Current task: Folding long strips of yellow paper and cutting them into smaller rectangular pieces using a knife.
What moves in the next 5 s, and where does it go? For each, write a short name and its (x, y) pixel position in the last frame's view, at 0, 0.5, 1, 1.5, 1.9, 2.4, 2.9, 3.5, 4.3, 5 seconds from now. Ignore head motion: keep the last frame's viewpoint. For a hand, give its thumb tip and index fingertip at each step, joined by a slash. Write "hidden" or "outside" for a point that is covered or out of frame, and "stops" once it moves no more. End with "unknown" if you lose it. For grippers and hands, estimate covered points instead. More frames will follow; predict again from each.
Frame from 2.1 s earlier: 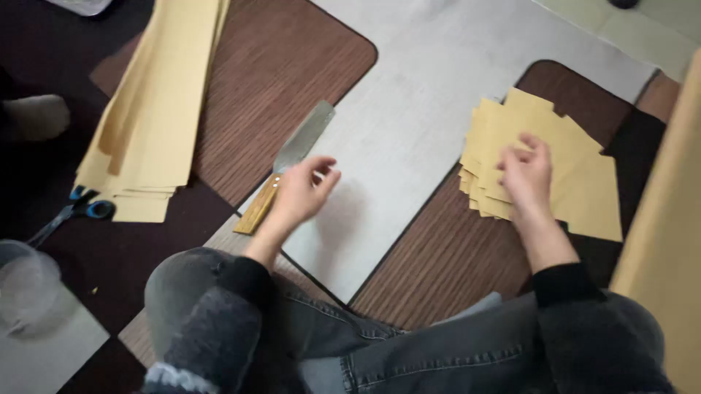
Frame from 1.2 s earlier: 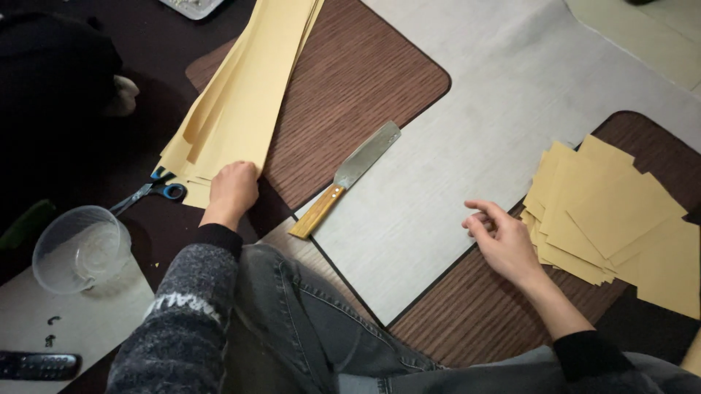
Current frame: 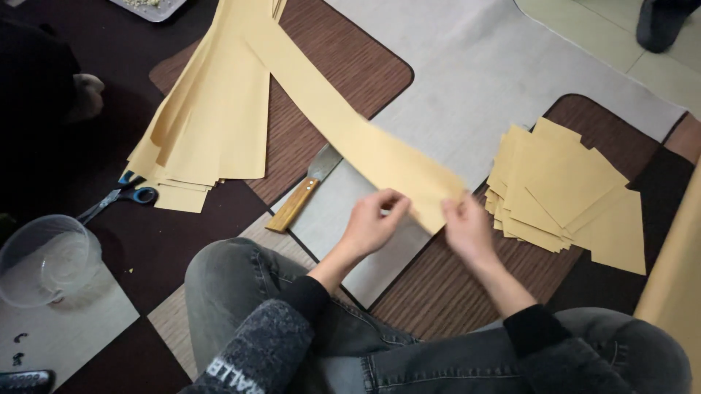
yellow paper strip: (334, 118) (364, 166) (397, 191) (354, 167) (371, 182) (390, 189) stops
left hand: (409, 203)/(406, 203) (399, 188)/(405, 205) (339, 169)/(340, 163) (235, 127)/(219, 114) (356, 130)/(354, 90) (412, 224)/(431, 203) (425, 229)/(432, 205) stops
right hand: (441, 200)/(442, 209) (504, 211)/(502, 212) (596, 233)/(605, 246) (562, 217)/(559, 221) (473, 205)/(479, 209) (478, 216)/(482, 218) (484, 215)/(483, 218) (483, 217)/(481, 218) (484, 217)/(482, 217) (475, 217)/(480, 221)

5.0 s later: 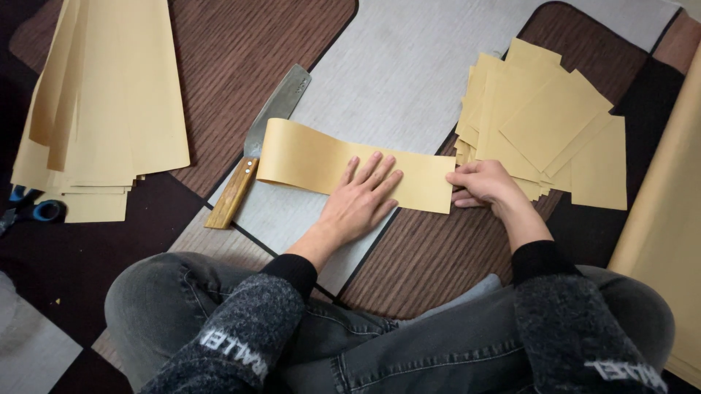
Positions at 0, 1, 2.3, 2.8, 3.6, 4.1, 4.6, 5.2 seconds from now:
yellow paper strip: (345, 167) (411, 175) (412, 181) (411, 183) (418, 182) (419, 183) (419, 181) (420, 176)
left hand: (396, 204)/(401, 172) (382, 193)/(386, 160) (323, 186)/(328, 156) (323, 185)/(328, 154) (327, 181)/(334, 155) (325, 222)/(339, 199) stops
right hand: (448, 177)/(454, 178) (506, 176)/(511, 175) (507, 183)/(506, 186) (527, 159)/(540, 166) (348, 172)/(335, 153) (342, 184)/(339, 152) (342, 177)/(327, 157) (336, 166)/(326, 151)

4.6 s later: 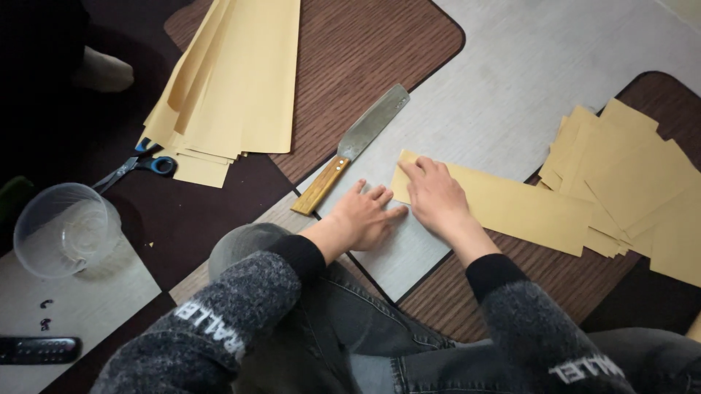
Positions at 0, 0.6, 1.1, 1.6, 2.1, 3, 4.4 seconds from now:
yellow paper strip: (491, 202) (492, 198) (496, 199) (472, 231) (462, 238) (480, 234) (486, 241)
left hand: (389, 230)/(402, 208) (392, 227)/(405, 205) (395, 223)/(404, 202) (391, 204)/(395, 186) (391, 198)/(377, 186) (410, 160)/(410, 166) (424, 171)/(418, 181)
right hand: (414, 185)/(402, 164) (409, 174)/(402, 159) (430, 159)/(432, 138) (463, 193)/(476, 185) (453, 225)/(465, 191) (472, 198)/(474, 196) (469, 220)/(475, 222)

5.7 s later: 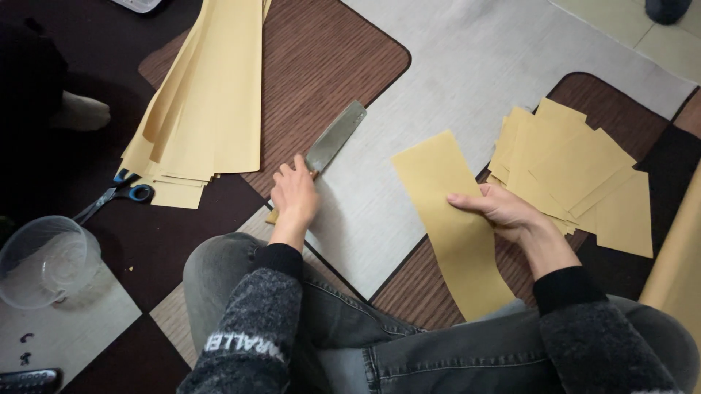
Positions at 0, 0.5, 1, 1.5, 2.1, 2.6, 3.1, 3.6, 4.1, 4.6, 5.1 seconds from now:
knife with wooden handle: (318, 159) (334, 140) (328, 163) (332, 166) (345, 171) (373, 176) (357, 173) (369, 180) (353, 173) (378, 182) (347, 171)
yellow paper strip: (455, 225) (463, 222) (475, 215) (479, 213) (470, 214) (450, 225) (456, 225) (451, 227) (463, 224) (448, 229) (468, 225)
left hand: (311, 180)/(298, 164) (328, 168)/(309, 156) (313, 190)/(301, 169) (314, 193)/(305, 172) (328, 195)/(319, 175) (355, 196)/(346, 178) (339, 197)/(332, 177) (353, 204)/(345, 185) (336, 196)/(328, 176) (361, 202)/(354, 184) (330, 194)/(322, 173)
right hand: (454, 202)/(457, 206) (464, 189)/(464, 192) (489, 182)/(480, 183) (494, 179)/(485, 184) (480, 184)/(474, 184) (448, 201)/(449, 204) (455, 198)/(459, 201) (449, 202)/(453, 202) (462, 198)/(466, 200) (446, 207)/(447, 202) (463, 199)/(467, 201)

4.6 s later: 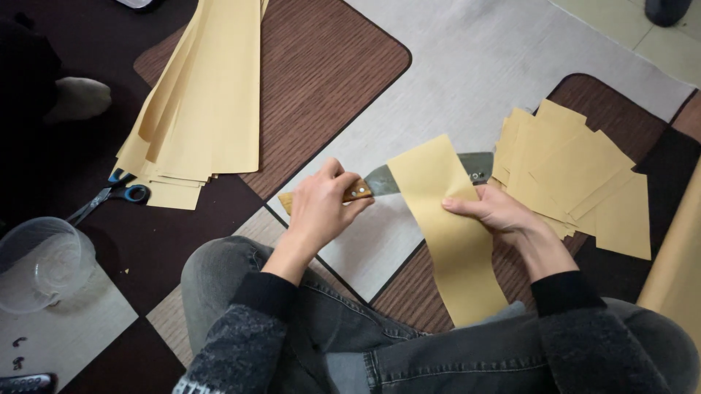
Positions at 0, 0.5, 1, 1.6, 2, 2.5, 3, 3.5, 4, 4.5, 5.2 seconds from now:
knife with wooden handle: (383, 182) (352, 171) (383, 180) (383, 174) (387, 173) (382, 172) (368, 159) (300, 151) stops
yellow paper strip: (452, 230) (472, 226) (452, 232) (460, 227) (454, 231) (466, 230) (465, 236) (460, 223) (480, 203) (450, 216) (386, 178)
yellow paper strip: hidden hidden hidden hidden hidden hidden hidden (437, 132) (462, 233) stops
left hand: (366, 202)/(358, 183) (334, 194)/(326, 172) (369, 202)/(360, 182) (365, 196)/(358, 175) (375, 192)/(369, 173) (369, 191)/(362, 172) (357, 180)/(349, 169) (296, 176)/(283, 157) (364, 182)/(364, 163) (414, 174)/(414, 180) (334, 154)/(331, 127)
right hand: (450, 208)/(451, 203) (468, 199)/(471, 202) (447, 211)/(452, 212) (453, 204)/(456, 204) (446, 208)/(449, 208) (457, 207)/(458, 207) (452, 219)/(454, 217) (455, 200)/(456, 193) (467, 180)/(459, 165) (442, 179)/(443, 185) (459, 192)/(463, 195)

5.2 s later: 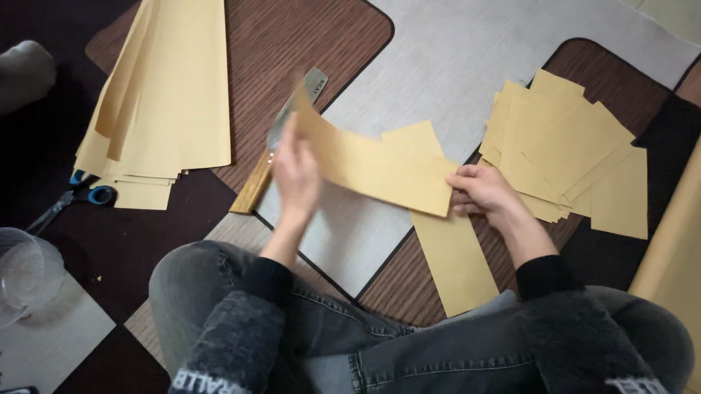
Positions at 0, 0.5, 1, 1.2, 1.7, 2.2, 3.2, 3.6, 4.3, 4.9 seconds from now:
yellow paper strip: (367, 167) (392, 177) (396, 184) (410, 182) (415, 178) (415, 181) stops
left hand: (305, 146)/(300, 116) (409, 210)/(416, 177) (427, 228)/(419, 186) (409, 196)/(410, 164) (383, 179)/(388, 145) (379, 184)/(385, 153) stops
right hand: (447, 178)/(453, 180) (441, 186)/(439, 194) (437, 188)/(442, 197) (447, 184)/(451, 193) (452, 185)/(455, 192) (454, 185)/(455, 191) (454, 187)/(455, 191) (454, 187)/(456, 192) (463, 187)/(465, 192) (392, 168)/(387, 160)

